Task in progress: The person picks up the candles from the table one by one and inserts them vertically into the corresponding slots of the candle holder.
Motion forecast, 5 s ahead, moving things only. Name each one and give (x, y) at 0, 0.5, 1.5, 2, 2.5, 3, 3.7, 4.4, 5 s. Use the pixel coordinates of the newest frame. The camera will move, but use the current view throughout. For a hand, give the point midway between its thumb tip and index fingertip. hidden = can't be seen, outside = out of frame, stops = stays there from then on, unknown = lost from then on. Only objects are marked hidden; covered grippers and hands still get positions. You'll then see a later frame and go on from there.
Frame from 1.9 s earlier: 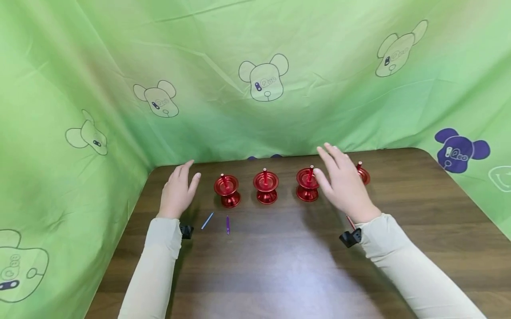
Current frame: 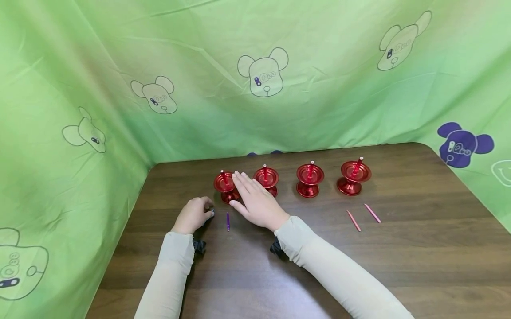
blue candle: hidden hidden hidden hidden hidden (208, 200) (209, 192) (209, 181) (212, 171)
left hand: (227, 210) (225, 212) (223, 211) (224, 210) (224, 198) (223, 189) (222, 181) (221, 169) (224, 160)

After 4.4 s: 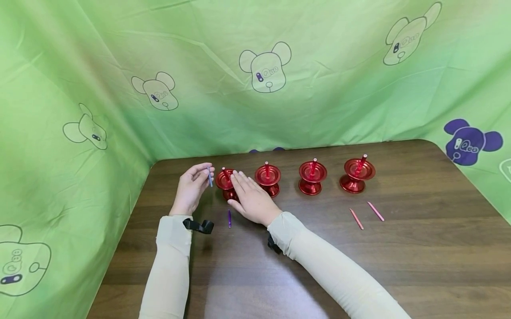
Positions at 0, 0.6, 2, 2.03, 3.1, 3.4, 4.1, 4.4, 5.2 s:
blue candle: (211, 179) (214, 169) (222, 162) stops
left hand: (223, 167) (225, 158) (233, 152) (234, 152) (236, 157) (235, 157) (235, 158) (233, 159) (222, 168)

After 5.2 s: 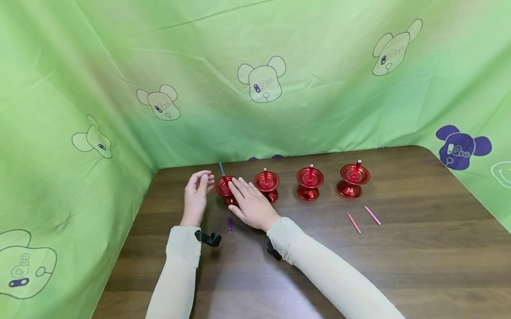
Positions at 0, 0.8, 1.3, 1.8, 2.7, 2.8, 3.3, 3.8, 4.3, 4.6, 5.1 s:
purple candle: (230, 225) (230, 225) (230, 225) (230, 225) (231, 227) (230, 228) (230, 226) (230, 225) (230, 223) (233, 218) (238, 210)
left hand: (222, 174) (236, 198) (244, 207) (244, 212) (244, 217) (244, 217) (241, 217) (241, 218) (245, 212) (247, 209) (254, 201)
right hand: (242, 195) (255, 200) (272, 199) (286, 191) stops

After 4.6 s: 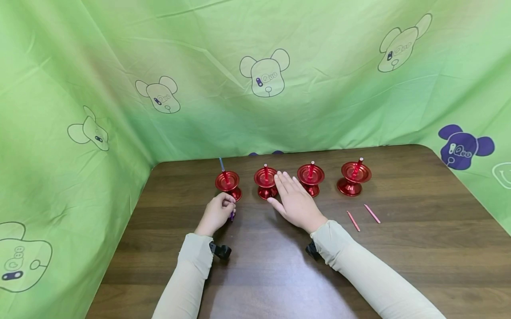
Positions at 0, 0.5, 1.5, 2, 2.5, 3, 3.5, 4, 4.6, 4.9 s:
purple candle: (232, 214) (238, 207) (250, 186) (254, 175) (257, 167) (260, 160) (264, 158) stops
left hand: (247, 205) (254, 197) (263, 178) (266, 168) (269, 160) (271, 153) (275, 150) (279, 152) stops

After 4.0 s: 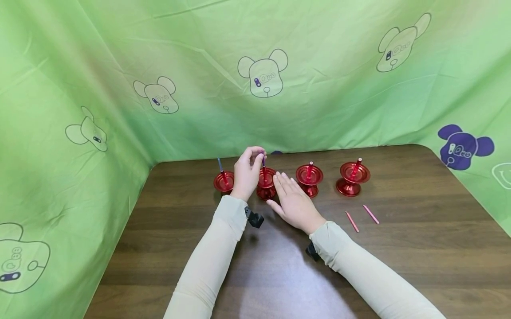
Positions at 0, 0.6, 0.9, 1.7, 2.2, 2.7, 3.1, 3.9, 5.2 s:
left hand: (277, 152) (278, 154) (278, 154) (274, 167) (277, 178) (292, 180) (312, 184) (322, 192) (321, 192)

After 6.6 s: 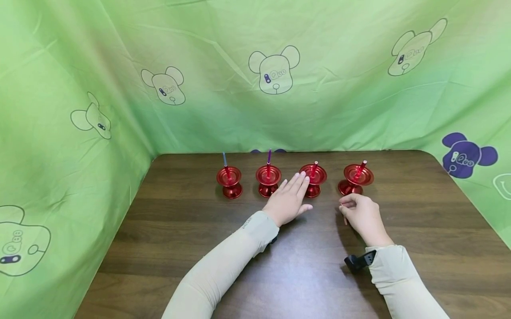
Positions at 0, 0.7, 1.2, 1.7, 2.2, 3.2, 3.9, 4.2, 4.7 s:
coral red candle: (344, 216) (337, 206) (336, 197) (336, 186) (335, 177) (332, 158) (324, 155) (322, 155) (319, 157)
right hand: (354, 204) (352, 196) (354, 188) (355, 177) (353, 168) (351, 149) (342, 146) (339, 147) (335, 148)

